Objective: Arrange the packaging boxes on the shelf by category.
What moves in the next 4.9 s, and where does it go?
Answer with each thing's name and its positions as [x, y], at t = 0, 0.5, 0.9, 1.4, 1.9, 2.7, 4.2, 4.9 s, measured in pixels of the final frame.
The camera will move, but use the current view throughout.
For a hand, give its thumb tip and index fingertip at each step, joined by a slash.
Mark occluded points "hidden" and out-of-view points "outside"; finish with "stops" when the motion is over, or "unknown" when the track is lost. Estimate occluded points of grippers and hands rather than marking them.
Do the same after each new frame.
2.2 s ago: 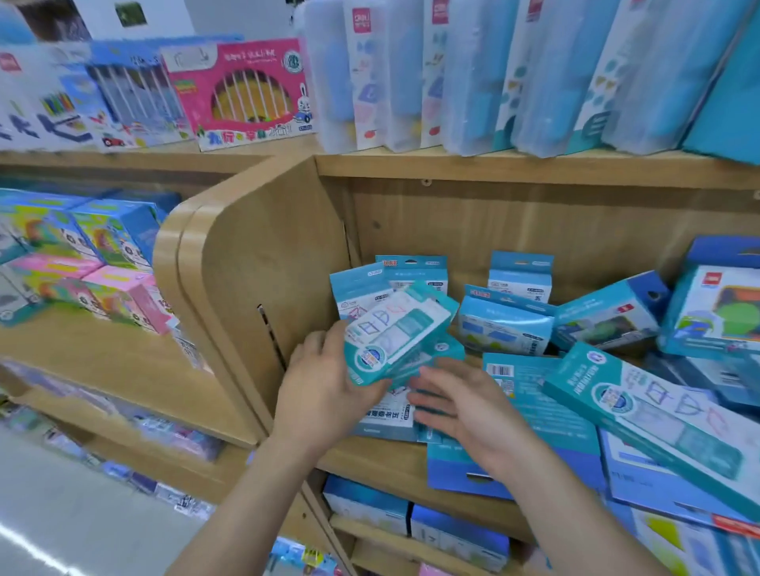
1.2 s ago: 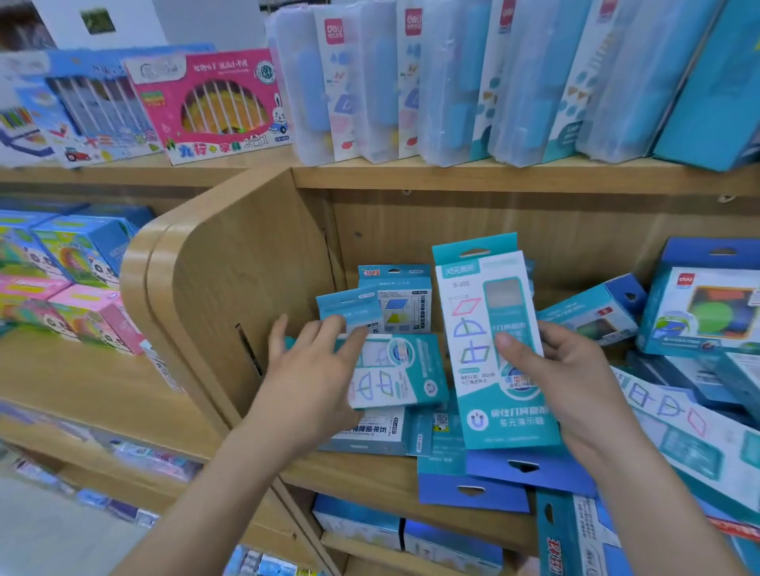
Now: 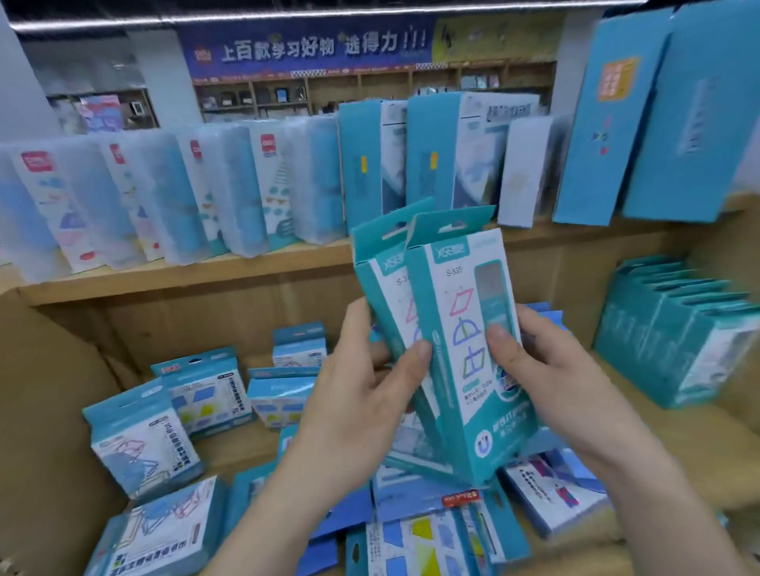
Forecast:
teal magnetic geometry box: [473, 344] [732, 319] [693, 314] [645, 341] [631, 323] [619, 312] [605, 319] [605, 319]
teal magnetic geometry box: [398, 311] [624, 279] [629, 277] [606, 302] [597, 292] [587, 282] hidden hidden
left hand: [433, 346]/[423, 310] [742, 310]/[681, 271] [685, 318]/[664, 284] [639, 344]/[610, 311] [621, 322]/[598, 294] [599, 309]/[581, 297] [506, 483]/[465, 442] [415, 447]/[430, 418]
right hand: [493, 328]/[462, 316] [738, 319]/[711, 277] [733, 320]/[745, 273] [667, 376]/[665, 334] [613, 366]/[628, 328] [617, 353]/[629, 323] [561, 470]/[536, 412] [514, 450]/[494, 428]

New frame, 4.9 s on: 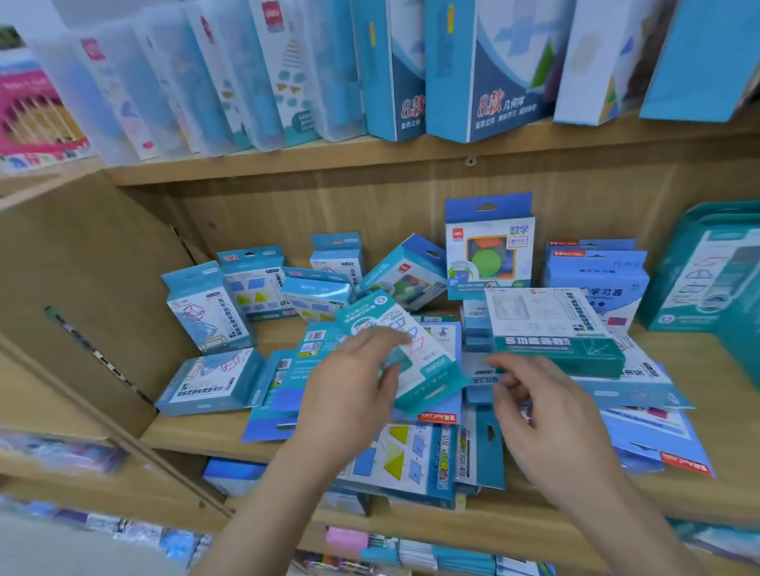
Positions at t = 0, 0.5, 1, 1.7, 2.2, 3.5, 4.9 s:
teal magnetic geometry box: [398, 347] [416, 350] [504, 231] [738, 272] [727, 281] [721, 280] [721, 280]
blue box with wireframe cuboids: [629, 376] [629, 376] [629, 376] [629, 376] [629, 376] [629, 376] [640, 357]
left hand: [390, 360]/[411, 337] [389, 367]/[428, 302] [446, 249]/[452, 226] [734, 257]/[701, 240] [715, 266]/[694, 247] outside [567, 386]/[561, 330]
right hand: [495, 388]/[481, 361] [427, 351]/[467, 289] [510, 229]/[521, 187] outside outside outside [706, 345]/[716, 337]

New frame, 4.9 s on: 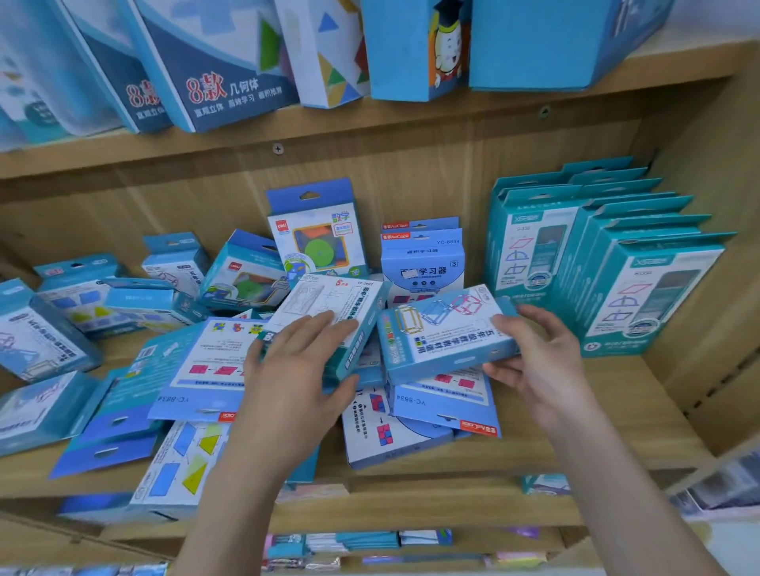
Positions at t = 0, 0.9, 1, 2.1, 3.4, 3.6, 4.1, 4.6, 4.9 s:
white and dark green box with line drawing: [327, 317] [274, 271] [288, 279] [522, 350] [488, 353] stops
blue box with wireframe cuboids: [449, 333] [454, 345] [456, 341] hidden [417, 408] hidden hidden hidden hidden
periwinkle and white area-learning box: [211, 368] [211, 368] [211, 368] [211, 368] [226, 368] [194, 346] [119, 391] [230, 319] [211, 324]
Deli math box with green disc window: [142, 380] [142, 380] [142, 380] [142, 380] [142, 380] [139, 377] [131, 371] [123, 364] [98, 328]
left hand: [359, 373]/[355, 318] [242, 307]/[232, 287] [272, 323]/[249, 291] [517, 439]/[548, 380] [208, 415]/[229, 377] [135, 362]/[162, 333] [73, 371]/[102, 360] [94, 388]/[117, 357] [77, 290]/[63, 308]
right hand: [491, 316]/[509, 306] [476, 344]/[488, 337] [480, 339]/[491, 333] [566, 353]/[568, 330] [484, 367]/[532, 352] [370, 403]/[376, 370] [200, 389]/[202, 337] [264, 340]/[289, 331] [254, 342]/[270, 333]

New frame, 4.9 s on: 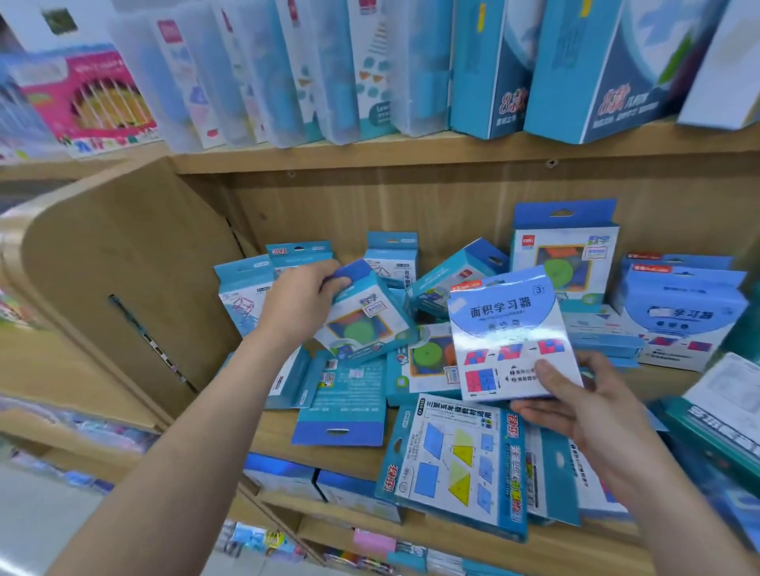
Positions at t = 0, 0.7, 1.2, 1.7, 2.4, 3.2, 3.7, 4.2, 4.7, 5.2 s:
periwinkle and white area-learning box: [513, 336] [451, 351] [427, 368] [423, 370] [435, 367] [402, 367] stops
Deli math box with green disc window: [362, 315] [332, 350] [350, 359] [340, 355] [346, 361] [349, 374] stops
blue box with wireframe cuboids: [246, 293] [246, 293] [246, 293] [246, 293] [246, 293] [266, 307] [350, 260] [456, 351] [444, 329] [444, 329]
teal box with blue and yellow shapes: [300, 258] [300, 258] [300, 258] [300, 258] [300, 258] [300, 258] [300, 258] [300, 258] [298, 276] [294, 282]
left hand: [344, 276]/[333, 290] [341, 296]/[343, 295] [346, 285]/[344, 288] [369, 380]/[342, 330] [357, 372]/[342, 335] [243, 296]/[256, 257] [347, 254]/[345, 169] [383, 332]/[391, 294] [284, 293]/[280, 257] [271, 294]/[267, 258]
right hand: [535, 360]/[547, 354] [474, 373]/[476, 363] [454, 374]/[464, 356] [443, 373]/[462, 343] [444, 363]/[451, 336] [364, 322]/[368, 269] [350, 280]/[374, 206] [457, 324]/[485, 309] [305, 256]/[304, 219] [300, 279]/[307, 257]

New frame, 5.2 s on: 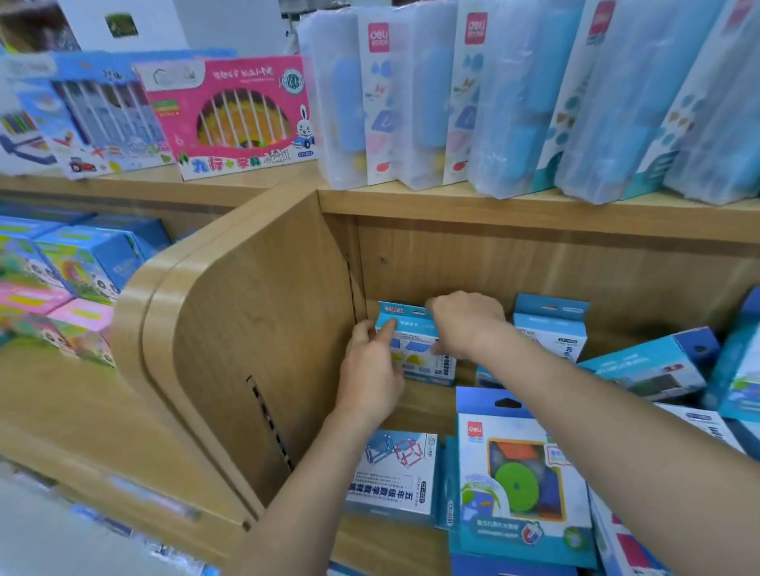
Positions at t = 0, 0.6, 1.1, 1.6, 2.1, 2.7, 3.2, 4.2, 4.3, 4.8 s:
blue box with wireframe cuboids: [392, 473] [392, 473] [392, 473] [392, 473] [371, 498] [330, 566] [457, 378] [476, 339] [473, 337] [469, 334]
teal box with blue and yellow shapes: [416, 343] [395, 330] stops
left hand: [392, 358]/[386, 312] [391, 381]/[401, 310] [393, 401]/[416, 339] [389, 518]/[410, 422] [378, 556]/[393, 446] outside/[312, 472] [485, 437]/[410, 335] [412, 369]/[424, 306] [416, 369]/[434, 307] [461, 356]/[461, 308]
right hand: [429, 343]/[433, 315] [435, 317]/[421, 289] [428, 334]/[413, 282] [452, 470]/[453, 444] [457, 474]/[445, 426] [469, 466]/[454, 409] [469, 377]/[491, 327] [478, 326]/[496, 293] [476, 324]/[495, 297] [511, 337]/[515, 281]

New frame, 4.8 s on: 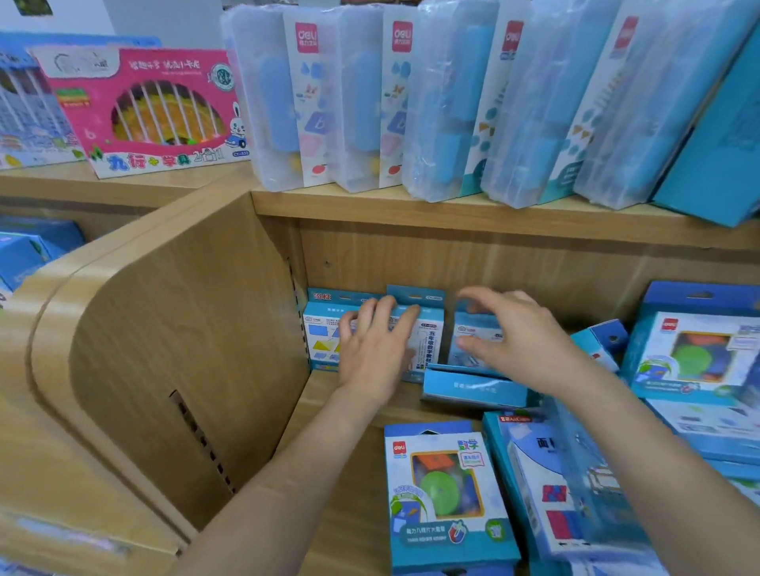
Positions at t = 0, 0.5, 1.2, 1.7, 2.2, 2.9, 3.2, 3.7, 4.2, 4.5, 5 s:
blue box with wireframe cuboids: [413, 335] [423, 334] [423, 307] stops
blue box with wireframe cuboids: [477, 333] [477, 333] [502, 348] [518, 357] [474, 353] [444, 358] [428, 347] [428, 347] [428, 347] [406, 363] [408, 355]
teal box with blue and yellow shapes: [475, 387] [485, 385] [652, 344] [673, 350] [639, 336] [559, 357] [519, 354] [342, 376] [326, 381] [332, 362] [340, 347]
left hand: [408, 356]/[407, 309] [395, 341]/[416, 299] [473, 334]/[471, 294] [486, 350]/[473, 298] [414, 336]/[413, 283] [414, 363]/[409, 312] [378, 362]/[391, 318] [347, 421]/[306, 357] [353, 411]/[327, 346] [343, 383]/[325, 327] [345, 371]/[334, 318]
right hand: [452, 336]/[454, 281] [499, 381]/[490, 352] [716, 328]/[724, 332] [740, 332]/[749, 332] [689, 310]/[693, 301] [585, 341]/[587, 312] [543, 338]/[545, 311] [355, 351]/[366, 312] [371, 366]/[348, 318] [432, 348]/[433, 304] [435, 331]/[447, 333]

